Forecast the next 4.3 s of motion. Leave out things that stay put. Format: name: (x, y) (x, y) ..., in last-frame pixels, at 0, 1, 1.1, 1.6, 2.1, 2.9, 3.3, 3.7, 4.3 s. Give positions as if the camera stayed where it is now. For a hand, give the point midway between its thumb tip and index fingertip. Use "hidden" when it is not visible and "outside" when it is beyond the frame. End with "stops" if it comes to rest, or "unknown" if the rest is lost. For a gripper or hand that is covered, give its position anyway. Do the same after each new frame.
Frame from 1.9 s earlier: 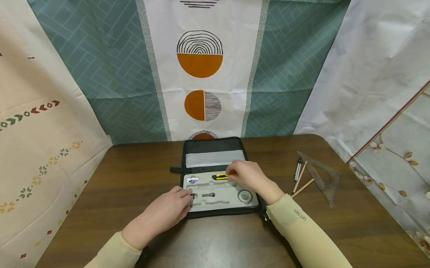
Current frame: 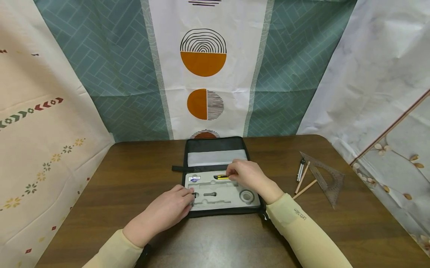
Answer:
right hand: (227, 179) (228, 177) (228, 177) (228, 177) (229, 178) (234, 168) (245, 164) (269, 165) (300, 179)

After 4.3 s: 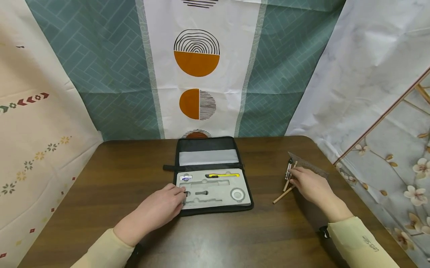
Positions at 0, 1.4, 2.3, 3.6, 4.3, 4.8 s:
wooden pencil: (285, 194) (286, 197) (287, 198) (275, 193) (256, 186) (239, 184)
right hand: (288, 178) (292, 191) (293, 191) (283, 184) (266, 179) (249, 178)

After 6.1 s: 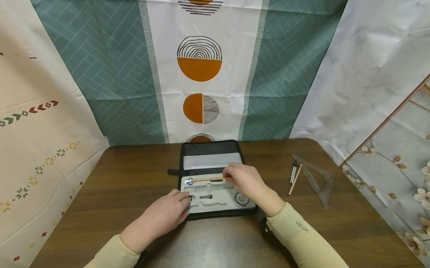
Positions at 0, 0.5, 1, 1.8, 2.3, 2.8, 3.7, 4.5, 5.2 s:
wooden pencil: (210, 179) (206, 183) (205, 186) (206, 187) stops
right hand: (223, 179) (216, 183) (214, 185) (214, 187) (214, 187) (214, 187) (214, 187) (214, 187) (214, 177)

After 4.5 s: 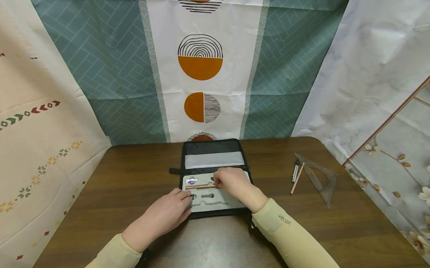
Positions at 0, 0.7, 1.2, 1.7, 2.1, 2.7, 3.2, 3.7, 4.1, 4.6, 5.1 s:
right hand: (216, 186) (215, 176) (224, 170) (235, 166) (247, 164) (266, 165) (276, 167) (284, 171) (287, 173) (290, 177) (292, 184)

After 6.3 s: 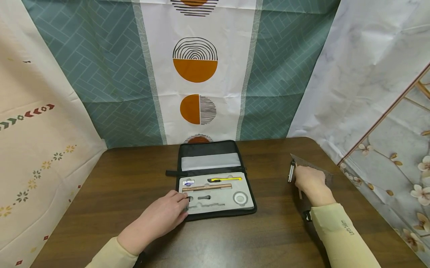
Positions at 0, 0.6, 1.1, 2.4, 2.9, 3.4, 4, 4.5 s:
wooden pencil: (298, 181) (294, 177) (295, 173) (278, 164) (266, 165) (255, 167) (235, 171) (224, 174)
right hand: (298, 183) (299, 182) (300, 181) (288, 174) (276, 173) (265, 173) (245, 175) (234, 178)

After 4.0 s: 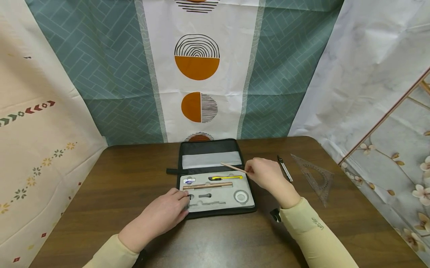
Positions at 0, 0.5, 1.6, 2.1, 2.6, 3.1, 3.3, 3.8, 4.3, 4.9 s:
wooden pencil: (239, 170) (227, 173) (205, 185) stops
right hand: (246, 174) (236, 177) (215, 186) (210, 186) stops

